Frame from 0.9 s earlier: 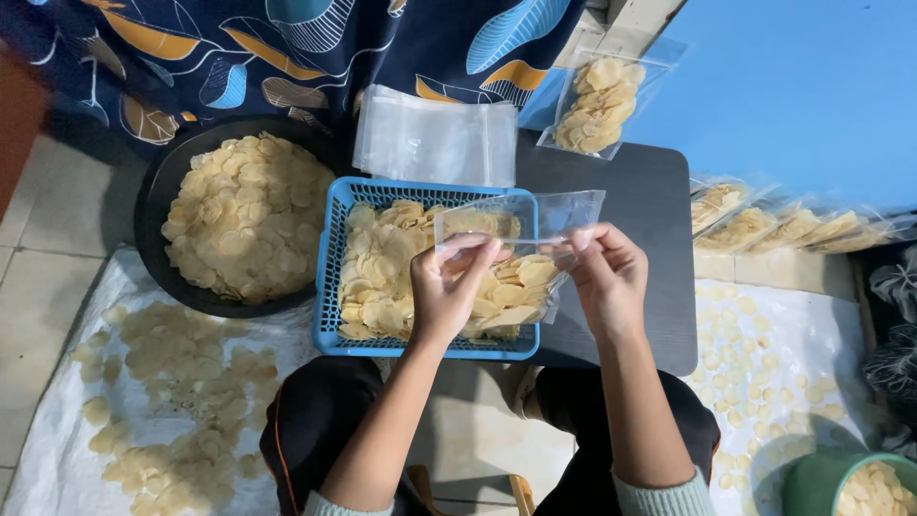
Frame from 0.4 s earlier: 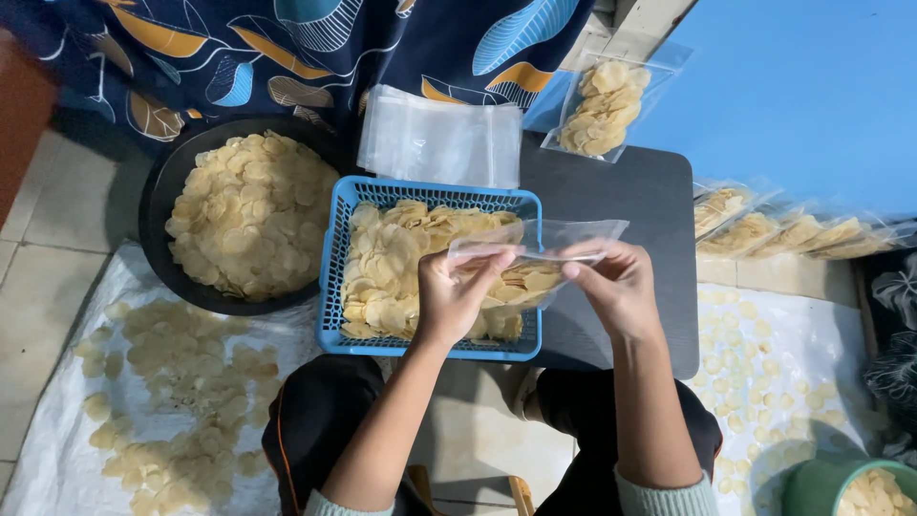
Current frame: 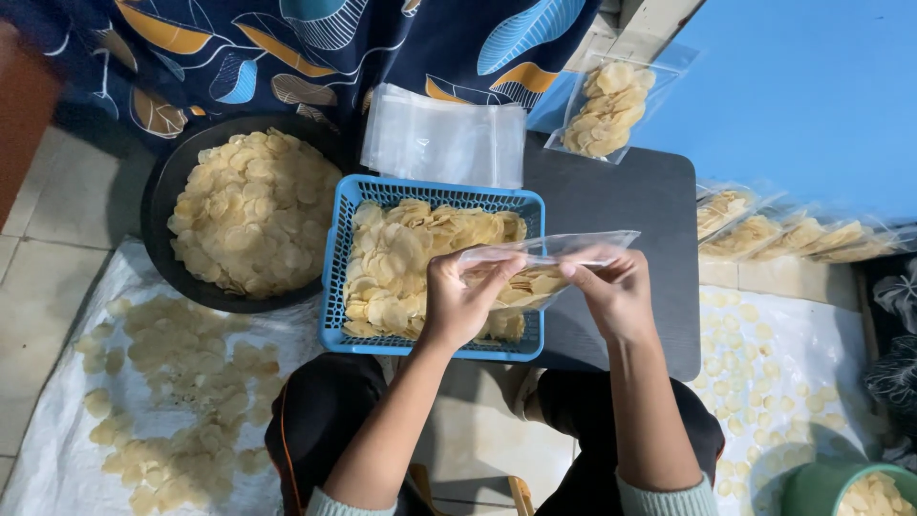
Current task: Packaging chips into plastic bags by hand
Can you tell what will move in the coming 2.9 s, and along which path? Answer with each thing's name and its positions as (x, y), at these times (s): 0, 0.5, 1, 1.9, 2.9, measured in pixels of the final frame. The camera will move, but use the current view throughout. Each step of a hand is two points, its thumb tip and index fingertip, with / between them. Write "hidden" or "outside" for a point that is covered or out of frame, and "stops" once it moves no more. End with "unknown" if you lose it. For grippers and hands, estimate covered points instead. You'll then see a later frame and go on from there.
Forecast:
right hand: (559, 268)/(563, 262) (537, 271)/(552, 264) (551, 269)/(564, 259) (564, 267)/(568, 259) (593, 251)/(586, 252)

